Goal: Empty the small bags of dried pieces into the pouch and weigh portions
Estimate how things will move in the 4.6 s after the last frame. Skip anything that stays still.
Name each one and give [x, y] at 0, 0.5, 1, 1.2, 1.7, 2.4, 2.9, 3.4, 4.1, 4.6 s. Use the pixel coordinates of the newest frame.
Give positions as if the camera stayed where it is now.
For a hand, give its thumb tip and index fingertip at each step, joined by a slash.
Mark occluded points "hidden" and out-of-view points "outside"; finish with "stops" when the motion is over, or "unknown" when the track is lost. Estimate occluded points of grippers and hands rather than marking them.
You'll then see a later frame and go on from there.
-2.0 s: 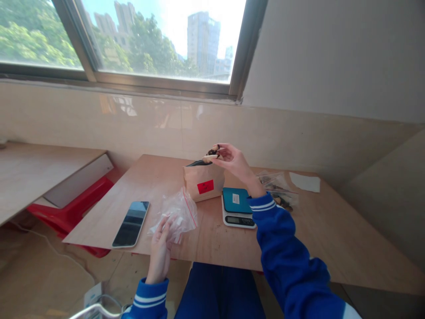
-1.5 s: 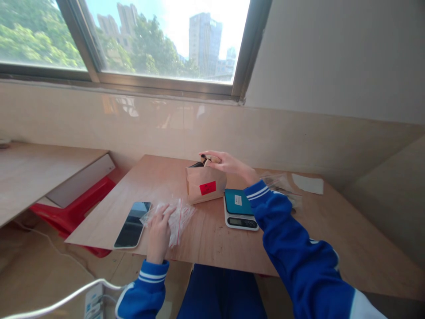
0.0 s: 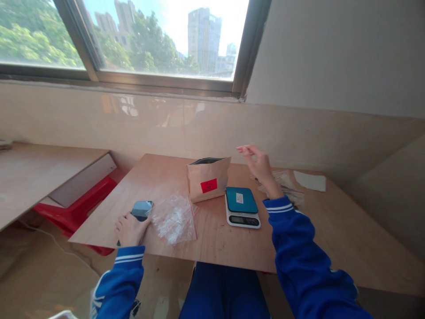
small clear zip bag of dried pieces: hidden [280, 199] [284, 203] [286, 206] [219, 227] [226, 248] [232, 258] [231, 259] [226, 260] [221, 254]
left hand: [149, 216]/[130, 215] [154, 214]/[150, 204] [177, 219]/[171, 212] [191, 221]/[193, 217] [225, 235]/[226, 244] [222, 245]/[215, 262] [206, 245]/[224, 233] [215, 239]/[218, 234] [211, 237]/[216, 235] [204, 233]/[211, 231]
right hand: [245, 150]/[237, 151] [288, 196]/[284, 193] unknown

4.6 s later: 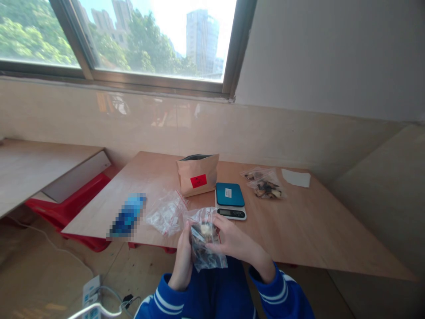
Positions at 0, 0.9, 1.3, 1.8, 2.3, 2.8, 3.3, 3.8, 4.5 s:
small clear zip bag of dried pieces: [205, 239] [192, 231] [192, 229] [191, 230] [191, 230] [192, 224] [199, 222] [199, 228] [190, 222]
handful of dried pieces: [206, 230] [198, 153] [200, 156] [200, 157] hidden hidden hidden hidden hidden
handful of dried pieces: hidden hidden hidden hidden hidden hidden hidden [198, 225] [207, 150]
left hand: [190, 222]/[198, 221] [175, 220]/[186, 216] [174, 220]/[184, 216] [174, 219]/[185, 216] [174, 219]/[184, 216] [183, 233]/[183, 214] [191, 224]/[190, 213] [187, 224]/[185, 218] [176, 222]/[178, 214]
right hand: [206, 247]/[200, 225] [197, 158]/[192, 146] [198, 162]/[192, 150] [196, 162]/[193, 151] [194, 162]/[193, 161] [203, 186]/[198, 190] [200, 229]/[195, 216] [204, 227]/[196, 225] [204, 153]/[206, 145]

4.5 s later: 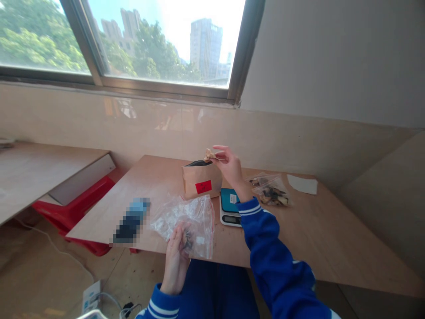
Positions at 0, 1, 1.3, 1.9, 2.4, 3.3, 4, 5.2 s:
small clear zip bag of dried pieces: [195, 229] [193, 224] [196, 222] [200, 221] [206, 229] [188, 217] [180, 215] [174, 219]
handful of dried pieces: [213, 156] [199, 167] hidden hidden hidden hidden hidden hidden
handful of dried pieces: hidden hidden hidden hidden [201, 235] [218, 192] hidden hidden
left hand: [181, 229]/[183, 221] [177, 231]/[181, 218] [181, 238]/[180, 217] [188, 235]/[184, 216] [192, 231]/[193, 222] [174, 228]/[171, 216] [170, 229]/[164, 216] [169, 212]/[166, 202]
right hand: [210, 159]/[213, 151] [205, 167]/[203, 171] [207, 165]/[202, 164] [212, 211]/[206, 213] [205, 245]/[194, 234] [219, 192]/[218, 188] [206, 172]/[203, 172] [269, 188]/[265, 180]

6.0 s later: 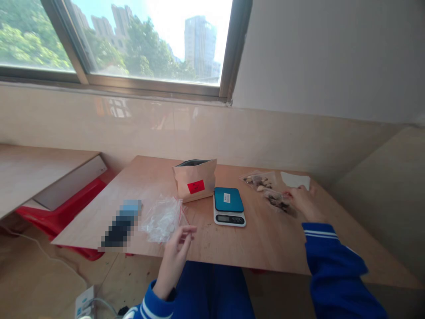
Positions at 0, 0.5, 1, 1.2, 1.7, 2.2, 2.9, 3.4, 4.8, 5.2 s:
small clear zip bag of dried pieces: [282, 202] [216, 248] [210, 247] [211, 250] [233, 258] [214, 253] [217, 264] [213, 258] [195, 235] [189, 234]
handful of dried pieces: hidden hidden hidden hidden hidden hidden hidden [213, 248] [212, 213] [198, 156]
left hand: [192, 234]/[196, 231] [220, 244]/[222, 251] [214, 246]/[214, 247] [217, 249]/[214, 259] [201, 243]/[207, 254] [192, 238]/[196, 227] [207, 247]/[217, 251] [198, 238]/[213, 245] [186, 231]/[196, 224] [181, 232]/[188, 223]
right hand: [285, 194]/[280, 196] [221, 245]/[214, 244] [217, 251]/[215, 256] [218, 252]/[217, 260] [257, 239]/[254, 239] [235, 245]/[236, 236] [220, 257]/[214, 241] [219, 253]/[210, 241] [215, 212]/[216, 203] [197, 156]/[191, 153]

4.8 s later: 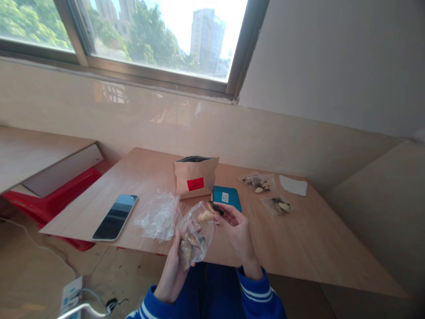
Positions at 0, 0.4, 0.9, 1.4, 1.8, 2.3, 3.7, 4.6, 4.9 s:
small clear zip bag of dried pieces: [195, 235] [190, 233] [188, 232] [189, 231] [197, 235] [200, 236] [188, 229] [189, 218] [173, 215]
handful of dried pieces: [211, 212] [201, 153] [197, 158] hidden hidden hidden hidden hidden hidden
handful of dried pieces: hidden hidden hidden hidden hidden hidden hidden [202, 212] [204, 152]
left hand: [183, 229]/[193, 222] [178, 229]/[185, 220] [175, 228]/[181, 219] [173, 237]/[179, 216] [189, 241]/[191, 222] [191, 240]/[183, 218] [171, 239]/[175, 216] [181, 234]/[173, 215] [167, 232]/[159, 214]
right hand: [215, 212]/[216, 202] [200, 152]/[194, 149] [196, 159]/[193, 154] [206, 202]/[201, 208] [201, 247]/[186, 227] unknown

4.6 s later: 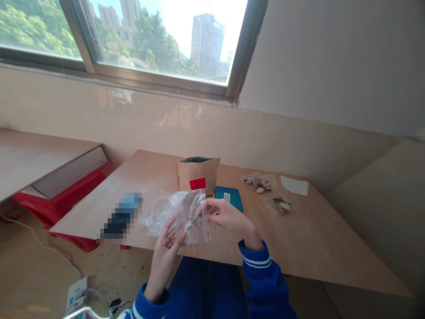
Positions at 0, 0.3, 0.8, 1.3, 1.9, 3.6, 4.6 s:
small clear zip bag of dried pieces: [192, 217] [176, 214] [177, 217] [185, 229] [166, 215] stops
small clear zip bag of dried pieces: [280, 206] [280, 206] [280, 206] [280, 206] [283, 202] [209, 235] [230, 246]
handful of dried pieces: [205, 211] [206, 153] hidden hidden hidden hidden hidden
left hand: [184, 232]/[176, 214] [171, 230]/[163, 213] [172, 231]/[164, 212] [176, 214]/[178, 222] [163, 207]/[156, 197] [205, 231]/[207, 233] [195, 240]/[205, 224]
right hand: [199, 219]/[198, 215] [208, 153]/[207, 150] [190, 193]/[190, 183] [195, 214]/[195, 213] [271, 205]/[270, 203] [207, 226]/[204, 227] [242, 220]/[240, 223]

